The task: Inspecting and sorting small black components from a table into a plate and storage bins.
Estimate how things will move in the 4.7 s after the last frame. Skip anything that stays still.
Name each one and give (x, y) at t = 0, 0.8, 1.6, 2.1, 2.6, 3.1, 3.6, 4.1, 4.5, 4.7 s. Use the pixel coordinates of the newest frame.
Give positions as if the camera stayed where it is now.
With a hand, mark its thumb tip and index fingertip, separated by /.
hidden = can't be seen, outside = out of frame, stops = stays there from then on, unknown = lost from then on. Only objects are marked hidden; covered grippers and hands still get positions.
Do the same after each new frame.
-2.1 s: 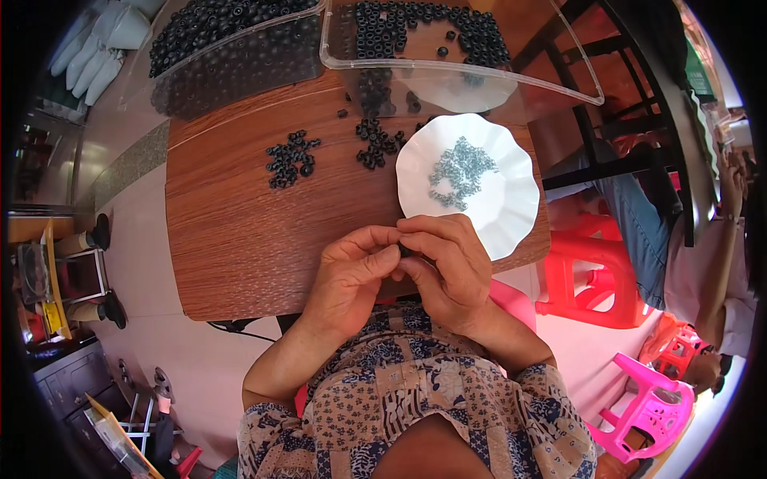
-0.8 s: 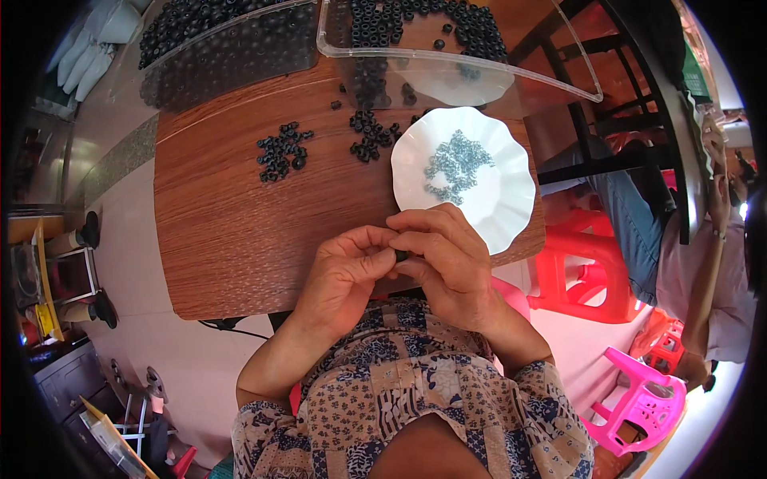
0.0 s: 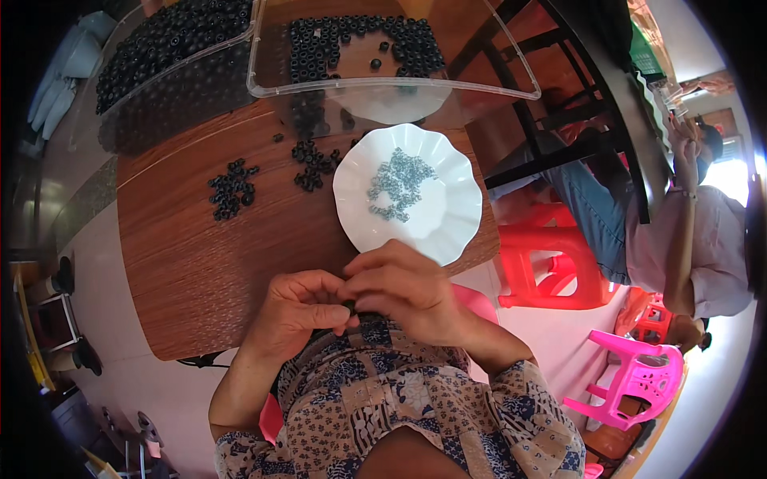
round black plastic cap: (350, 305) (335, 287) (338, 276) (340, 265) (351, 267) (338, 269) (282, 263) stops
tiny translucent blue ring: hidden hidden hidden hidden (360, 267) (339, 266) (282, 263) stops
left hand: (343, 310)/(350, 295) (332, 293)/(335, 280) (335, 284)/(334, 267) (335, 270)/(338, 257) (342, 273)/(348, 257) (333, 272)/(342, 257) (275, 267)/(283, 255) stops
right hand: (371, 296)/(360, 281) (442, 222)/(434, 210) (434, 191)/(434, 180) (431, 203)/(434, 195) (368, 272)/(360, 260) (357, 277)/(344, 264) (297, 208)/(281, 196) (279, 166)/(266, 158) (290, 225)/(285, 210) (302, 252)/(286, 236)

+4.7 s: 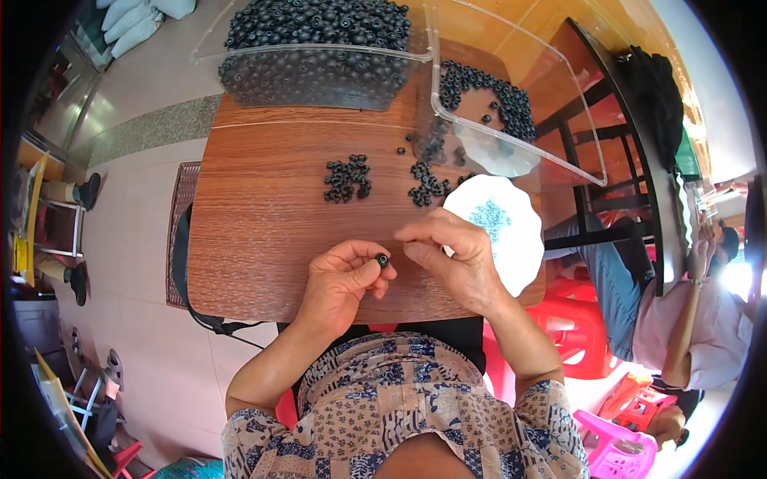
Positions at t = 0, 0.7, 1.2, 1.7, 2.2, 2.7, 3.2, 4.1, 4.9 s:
round black plastic cap: (382, 260) (421, 271) (427, 273) (428, 272) (429, 273) (429, 264) (433, 260) (426, 265) (424, 274)
small black plastic insert: (400, 229) (432, 269) hidden hidden hidden hidden hidden hidden hidden
left hand: (375, 261)/(383, 251) (416, 275)/(420, 260) (426, 277)/(427, 262) (426, 276)/(429, 264) (424, 273)/(430, 263) (424, 268)/(429, 256) (428, 266)/(432, 252) (418, 260)/(425, 256) (410, 267)/(420, 269)
right hand: (408, 252)/(402, 234) (434, 277)/(436, 262) (436, 279)/(440, 266) (435, 280)/(439, 267) (431, 280)/(440, 261) (431, 275)/(440, 259) (430, 273)/(441, 254) (421, 276)/(433, 247) (418, 280)/(432, 255)

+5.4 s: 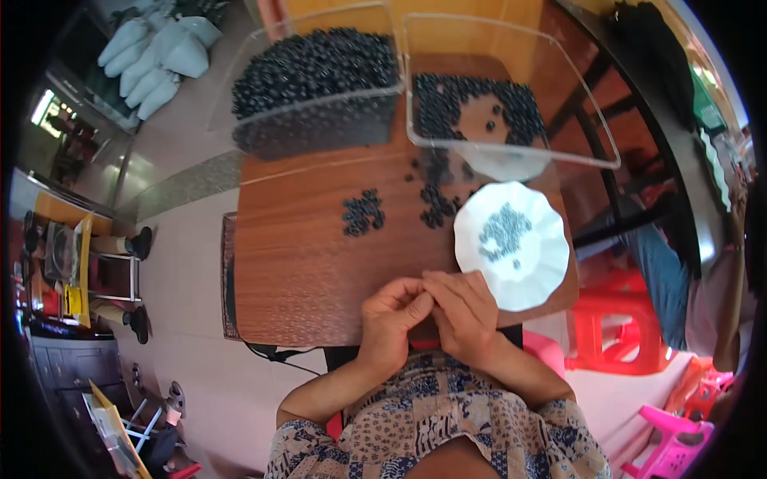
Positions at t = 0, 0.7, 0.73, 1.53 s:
left hand: (425, 292)/(430, 284) (321, 100)/(316, 85) (342, 138)/(338, 126) (377, 220)/(378, 218)
right hand: (436, 298)/(433, 276) (482, 294)/(481, 276) (481, 294)/(480, 277) (456, 306)/(454, 288)

